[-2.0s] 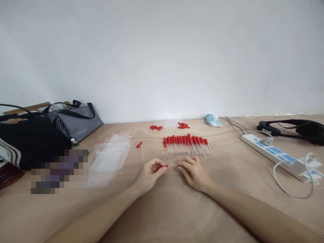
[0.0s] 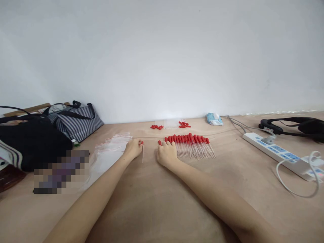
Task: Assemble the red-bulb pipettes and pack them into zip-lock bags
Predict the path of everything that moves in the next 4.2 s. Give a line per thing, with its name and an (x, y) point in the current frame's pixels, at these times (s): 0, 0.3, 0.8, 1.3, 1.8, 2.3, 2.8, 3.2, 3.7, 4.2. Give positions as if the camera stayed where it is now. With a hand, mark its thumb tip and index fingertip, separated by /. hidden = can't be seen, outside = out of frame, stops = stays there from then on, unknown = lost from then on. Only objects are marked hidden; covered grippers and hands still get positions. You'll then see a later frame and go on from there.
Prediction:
red-bulb pipette: (142, 148) (141, 144) (158, 158) (167, 164) (166, 167) (167, 170) (167, 169) (161, 142) (163, 143) (164, 146)
left hand: (141, 145)/(143, 144) (139, 143)/(141, 140) (154, 159)/(154, 158) (163, 166)/(165, 166) (164, 168)/(164, 170) (166, 171)/(166, 173) (165, 169)/(166, 171) (150, 156)/(149, 151) (138, 153)/(138, 149) (108, 163)/(104, 164)
right hand: (158, 151)/(159, 150) (144, 154)/(149, 149) (172, 163)/(169, 163) (178, 167)/(175, 167) (179, 167)/(176, 171) (176, 169)/(174, 171) (172, 173)/(174, 173) (163, 145)/(162, 143) (164, 146)/(164, 147) (189, 161)/(187, 163)

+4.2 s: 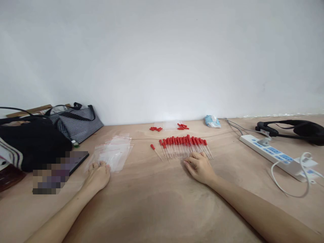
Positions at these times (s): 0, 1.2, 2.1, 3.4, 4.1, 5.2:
red-bulb pipette: (155, 151) (155, 151) (145, 156) (174, 171) (169, 178) (169, 178)
clear zip-lock bag: (100, 170) (165, 178) (166, 181) (170, 175) (168, 178) (170, 175)
red-bulb pipette: hidden hidden hidden hidden (190, 143) (185, 162)
left hand: (107, 164)/(103, 165) (165, 186)/(172, 171) (159, 186)/(165, 173) (161, 186)/(165, 168) (158, 183)/(162, 176) (156, 184)/(162, 166)
right hand: (186, 162)/(185, 164) (184, 204)/(173, 189) (142, 161)/(144, 152) (182, 171)/(184, 169) (187, 135)/(189, 136) (194, 153)/(196, 157)

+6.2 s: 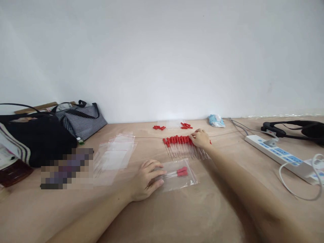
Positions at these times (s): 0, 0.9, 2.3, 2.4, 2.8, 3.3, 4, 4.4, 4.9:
red-bulb pipette: (194, 142) (191, 160) (177, 172) stops
red-bulb pipette: hidden hidden (207, 147) (207, 147) (191, 159) (199, 157) (179, 170) stops
red-bulb pipette: hidden hidden hidden hidden hidden hidden hidden (192, 144) (200, 147)
left hand: (162, 181)/(168, 175) (162, 183)/(168, 169) (162, 183)/(168, 174) (162, 183)/(168, 174) (162, 183)/(169, 174) (163, 183)/(169, 173) (163, 183)/(169, 172) (163, 183)/(169, 174) (162, 183)/(163, 177)
right hand: (190, 136)/(190, 138) (200, 152)/(200, 154) (204, 132)/(205, 133) (211, 136)/(211, 137) (199, 150)/(201, 153) (207, 147)/(208, 151) (187, 159)/(188, 163) (188, 138)/(189, 138) (203, 133)/(204, 135)

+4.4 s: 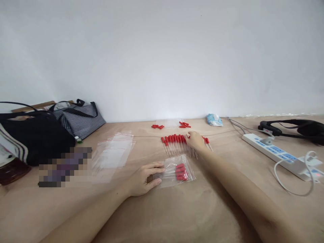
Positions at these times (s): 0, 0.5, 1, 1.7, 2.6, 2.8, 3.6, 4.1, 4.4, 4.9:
clear zip-lock bag: (174, 171) (174, 171) (174, 171) (173, 171) (147, 164) (148, 148) stops
clear zip-lock bag: hidden hidden hidden (102, 167) (102, 167) (102, 167) (102, 165) (169, 171) stops
red-bulb pipette: (189, 143) (197, 146) (186, 156) (173, 165) hidden hidden hidden hidden hidden hidden
left hand: (160, 181)/(166, 172) (159, 180)/(161, 174) (160, 180)/(164, 169) (160, 180)/(165, 170) (151, 166)/(158, 162) (153, 148)/(158, 147) (118, 156)/(119, 150) (173, 181)/(176, 166) unknown
right hand: (186, 137)/(187, 137) (200, 132)/(201, 134) (193, 148)/(197, 151) (182, 158)/(181, 164) (182, 161)/(181, 160) (182, 161)/(180, 160) (182, 162)/(180, 160) (188, 170)/(184, 171) (188, 172)/(185, 175) (192, 200)/(180, 181)

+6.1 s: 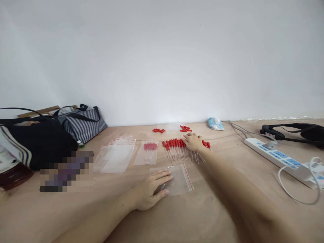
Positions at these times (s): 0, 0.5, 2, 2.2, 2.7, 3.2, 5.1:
clear zip-lock bag: (173, 180) (174, 180) (174, 176) stops
red-bulb pipette: (187, 145) (191, 143) (175, 176) (178, 178) stops
red-bulb pipette: hidden hidden hidden hidden (189, 145) (198, 157) (178, 177)
left hand: (168, 192)/(175, 179) (167, 193)/(174, 179) (168, 182)/(171, 177) (164, 183)/(171, 176) (163, 181)/(169, 178) (163, 183)/(169, 175) (164, 184)/(167, 176)
right hand: (184, 139)/(183, 140) (194, 133)/(192, 136) (185, 171)/(185, 178) (191, 158)/(189, 160) (184, 138)/(186, 140) (206, 147)/(205, 151) (189, 163)/(190, 163)

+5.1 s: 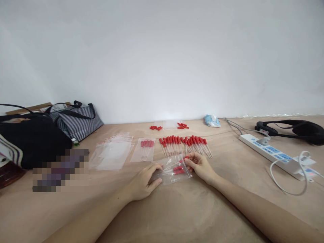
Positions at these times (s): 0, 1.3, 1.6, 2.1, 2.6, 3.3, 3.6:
red-bulb pipette: (181, 162) (172, 170) stops
red-bulb pipette: hidden hidden (194, 152) (175, 167) stops
red-bulb pipette: hidden hidden hidden hidden (195, 146) (201, 152) (198, 163)
left hand: (160, 180)/(163, 172) (160, 180)/(166, 171) (160, 182)/(167, 173) (160, 182)/(168, 168) (161, 184)/(171, 171) (162, 187)/(172, 173) unknown

